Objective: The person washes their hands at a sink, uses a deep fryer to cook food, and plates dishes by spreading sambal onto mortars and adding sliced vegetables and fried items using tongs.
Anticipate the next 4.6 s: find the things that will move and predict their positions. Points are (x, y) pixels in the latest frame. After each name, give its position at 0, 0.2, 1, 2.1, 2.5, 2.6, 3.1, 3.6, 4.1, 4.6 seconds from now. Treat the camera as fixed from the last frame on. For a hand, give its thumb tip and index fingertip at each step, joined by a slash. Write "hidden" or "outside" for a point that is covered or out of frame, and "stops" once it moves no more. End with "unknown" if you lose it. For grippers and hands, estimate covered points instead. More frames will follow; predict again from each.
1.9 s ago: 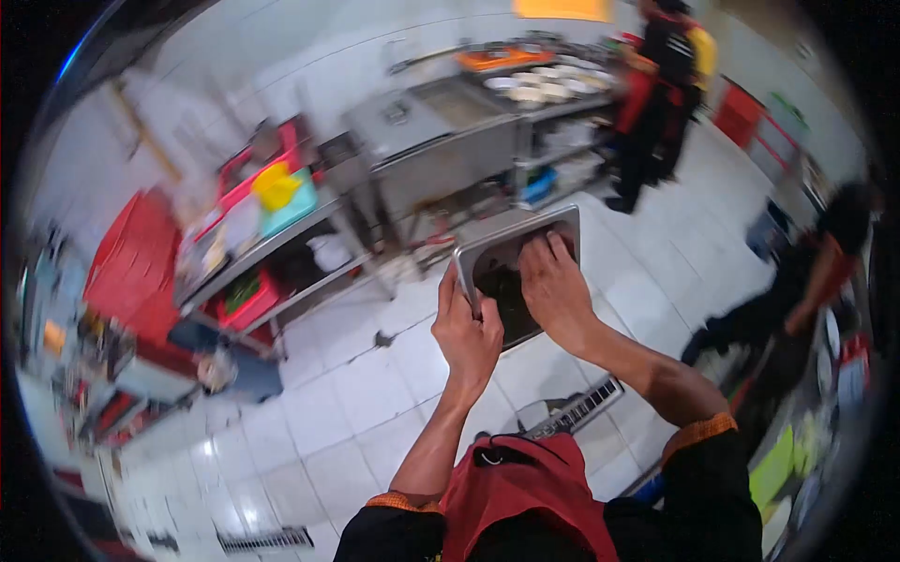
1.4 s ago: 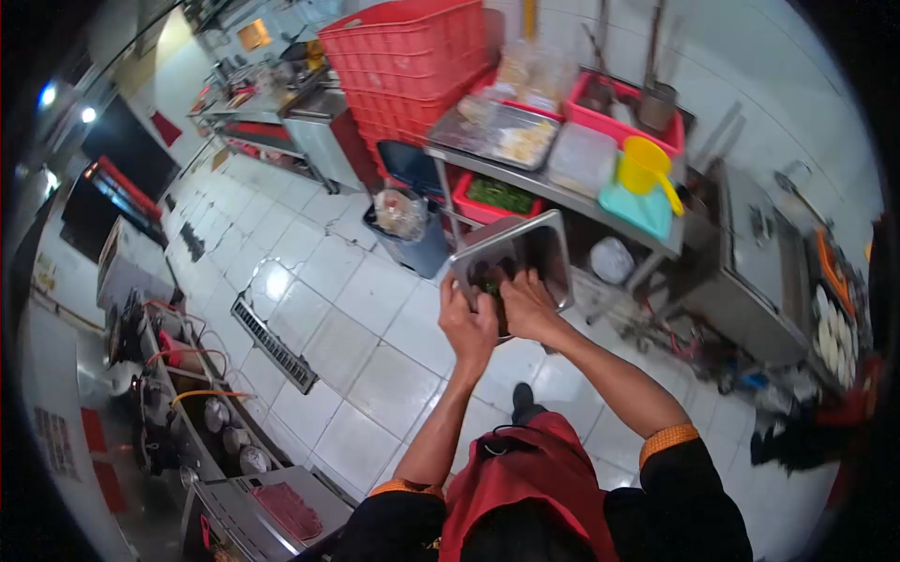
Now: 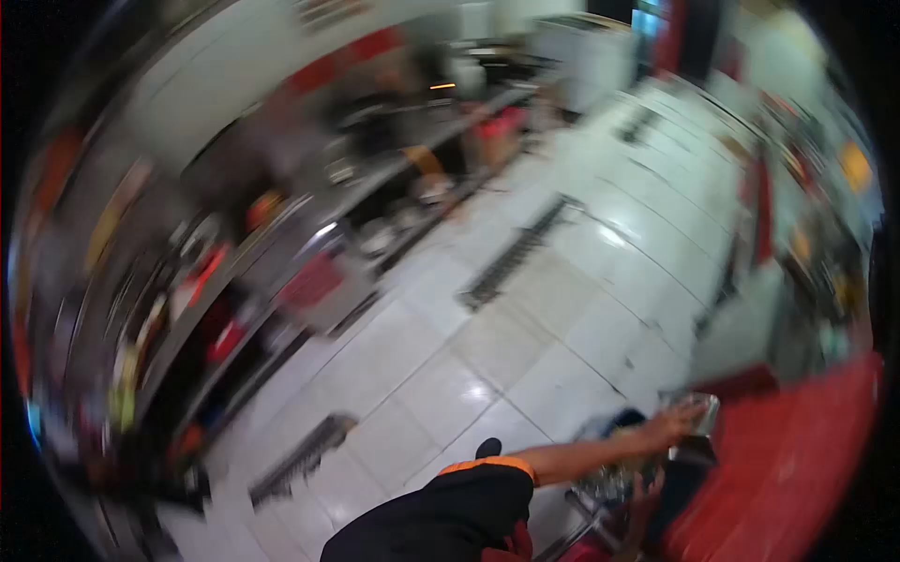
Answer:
square stainless steel pan: (692, 429) (583, 417) (136, 354) (76, 298) (76, 298) (76, 298) (76, 298) (76, 298) hidden hidden
peeled cucumber: hidden hidden hidden hidden hidden hidden hidden hidden (99, 391) (118, 328)
red-handled knife: hidden hidden (184, 282) (184, 282) (184, 282) (184, 282) (207, 268) (174, 286) (145, 314) (154, 315)
left hand: (674, 436)/(692, 416) (538, 418)/(544, 400) (159, 441)/(165, 440) (106, 404)/(107, 406) (123, 406)/(123, 400) (124, 405)/(123, 399) (104, 380)/(108, 380) (116, 389)/(117, 385) (95, 395)/(95, 392) (112, 330)/(112, 320)
right hand: (631, 486)/(647, 471) (593, 458)/(597, 448) (139, 346)/(140, 347) (69, 288)/(75, 281) (107, 291)/(112, 290) (145, 292)/(150, 289) (212, 276)/(211, 267) (179, 303)/(178, 293) (148, 326)/(154, 324) (160, 324)/(162, 320)

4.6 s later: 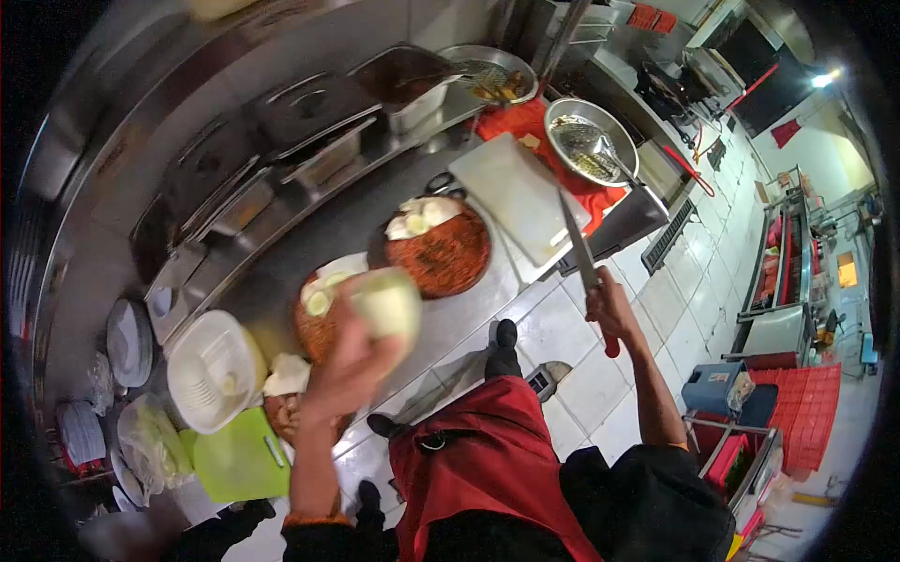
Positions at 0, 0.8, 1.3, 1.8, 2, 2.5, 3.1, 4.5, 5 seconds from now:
peeled cucumber: (382, 306) (534, 215) (533, 216) (532, 219) (532, 217) (504, 190) stops
red-handled knife: (586, 270) (574, 197) (581, 211) (583, 205) (576, 214) (556, 153) (535, 189) hidden hidden
round cucumber slice: hidden hidden hidden (547, 191) (547, 191) (500, 228) (419, 294) hidden hidden
round cucumber slice: hidden hidden hidden hidden (541, 201) (474, 244) (357, 325) hidden hidden
clay mortar dish with fried pieces: (288, 405) (288, 405) (288, 405) (288, 405) (288, 405) (288, 405) (288, 405) (381, 455) hidden
left hand: (392, 331)/(369, 281) (544, 229)/(541, 199) (541, 229)/(537, 201) (543, 225)/(537, 205) (540, 224)/(534, 203) (542, 200)/(535, 187) (360, 334)/(355, 310) (394, 490)/(389, 482) unknown
right hand: (589, 291)/(592, 281) (602, 235)/(593, 224) (609, 246)/(599, 235) (609, 244)/(604, 236) (596, 248)/(589, 239) (560, 198)/(556, 180) (432, 292)/(415, 280) (417, 453)/(408, 446) unknown

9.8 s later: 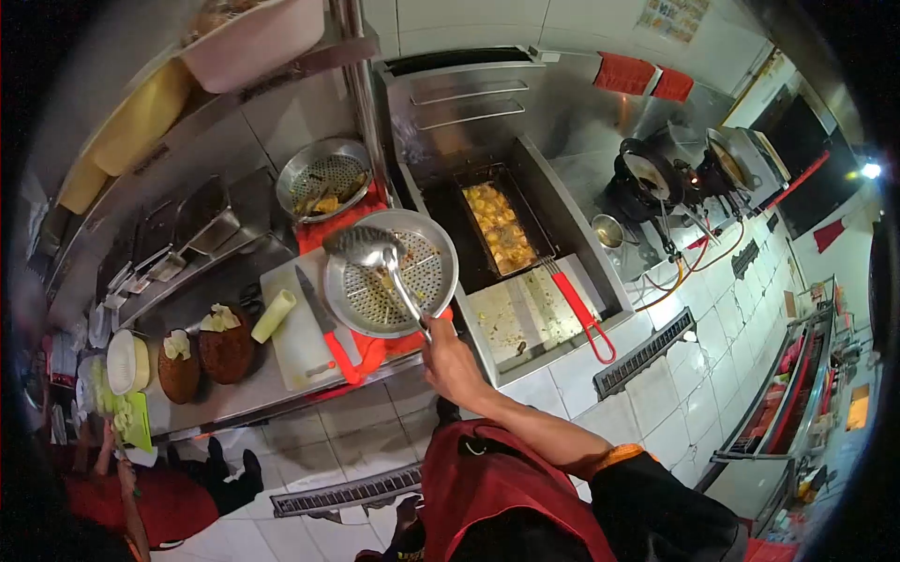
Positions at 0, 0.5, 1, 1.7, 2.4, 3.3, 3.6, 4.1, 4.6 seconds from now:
long-handled metal skimmer: (391, 270) (511, 225) (530, 225) (509, 211) (512, 220) (575, 191) (608, 218) (608, 313) (603, 294)
wire fryer basket with red handle: (501, 225) (501, 225) (501, 225) (501, 225) (501, 225) (511, 208) (525, 231) (534, 230) (533, 229)
batch of golden fried pieces: (499, 226) (499, 226) (508, 222) (499, 225) (506, 238) (557, 233) (555, 258) (554, 275) (560, 275)
left hand: (404, 498)/(408, 500) (478, 509)/(481, 509) (507, 507)/(508, 507) (445, 514)/(460, 519) (530, 403)/(526, 397) (615, 293)/(616, 307) (606, 368)/(608, 383) (601, 383)/(602, 399) (619, 364)/(618, 382)
right hand: (435, 346)/(432, 320) (534, 240)/(532, 237) (560, 240)/(559, 237) (524, 221)/(530, 219) (537, 235)/(541, 232) (633, 240)/(628, 221) (663, 292)/(662, 269) (642, 380)/(643, 357) (650, 370)/(647, 346)

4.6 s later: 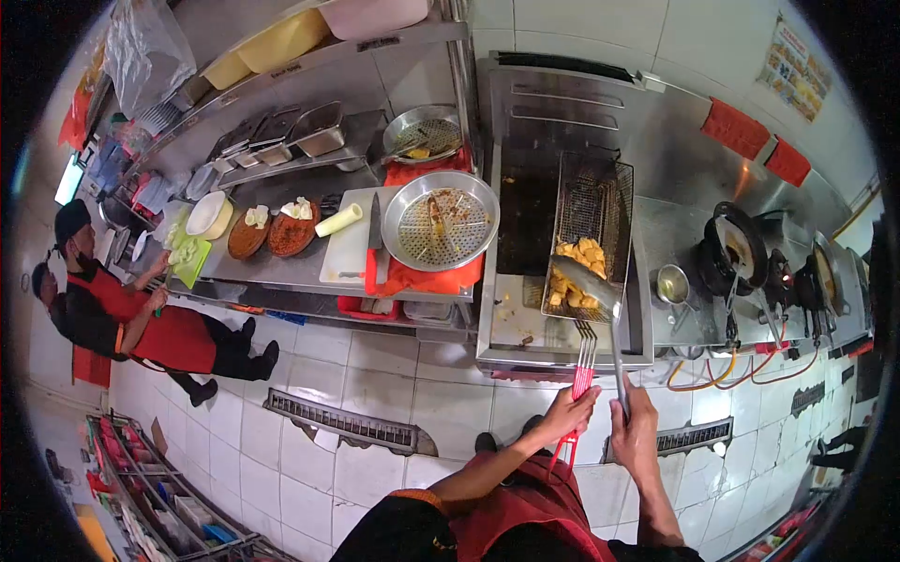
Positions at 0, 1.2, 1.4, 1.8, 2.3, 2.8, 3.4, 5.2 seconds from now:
long-handled metal skimmer: (613, 312) (467, 238) (464, 234) (461, 235) (461, 235) (461, 235) (461, 235) hidden
wire fryer basket with red handle: (588, 239) (588, 232) (586, 229) (592, 236) (587, 230) (586, 229) (592, 233) (584, 276)
batch of golden fried pieces: (578, 274) (562, 254) (559, 252) (564, 259) (557, 247) (552, 241) (561, 246) (568, 282)
metal tongs: (439, 225) (439, 225) (439, 225) (439, 225) (439, 225) (439, 225) (394, 202) hidden
left hand: (596, 390)/(587, 409) (604, 374)/(605, 373) (601, 366)/(602, 368) (576, 395)/(580, 389) (413, 191)/(413, 193) (409, 207)/(415, 206) (379, 200)/(388, 189) (398, 288)/(394, 285)
right hand: (617, 404)/(624, 375) (445, 287)/(467, 261) (439, 284)/(468, 257) (570, 335)/(597, 332) (562, 328)/(576, 340) (554, 322)/(571, 334) (554, 326)/(588, 334) (562, 371)/(562, 370)

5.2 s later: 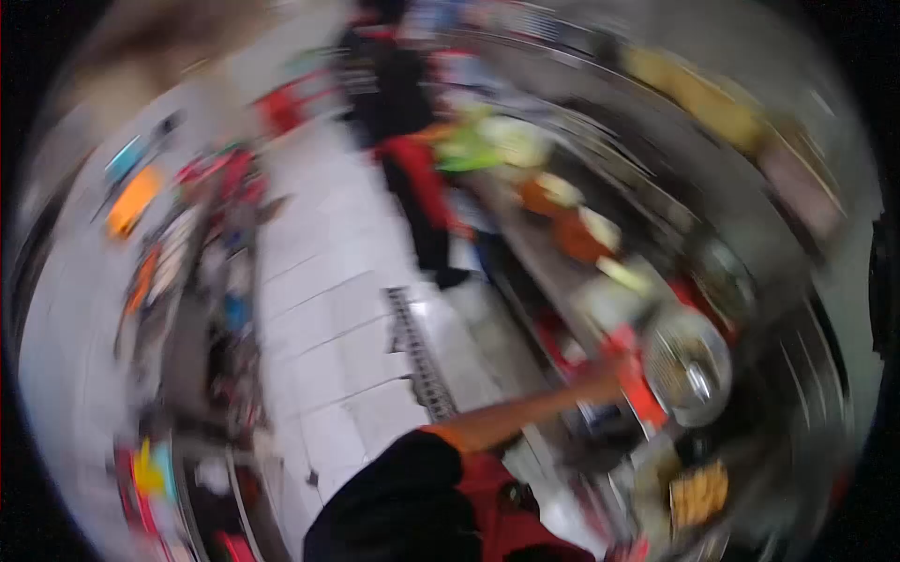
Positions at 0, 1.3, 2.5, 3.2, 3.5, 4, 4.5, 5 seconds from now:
long-handled metal skimmer: hidden (674, 336) (661, 326) (662, 313) (631, 334) (651, 327) (647, 326) (635, 335)
wire fryer basket with red handle: (699, 495) (758, 452) (724, 357) (726, 352) (722, 356) (724, 351) stops
batch of golden fried pieces: (699, 495) (743, 465) (695, 377) (692, 372) (688, 365) stops
left hand: (629, 384)/(628, 379) (635, 337)/(623, 332) (623, 267)/(621, 264) (612, 253)/(609, 247) (580, 274)/(574, 268) (595, 285)/(588, 283) (590, 286)/(583, 286) (578, 283)/(571, 284)
right hand: (637, 542)/(636, 540) (654, 481)/(651, 487) (608, 387)/(628, 385) (607, 395)/(640, 384) (602, 397)/(637, 386) (606, 391)/(635, 382) stops

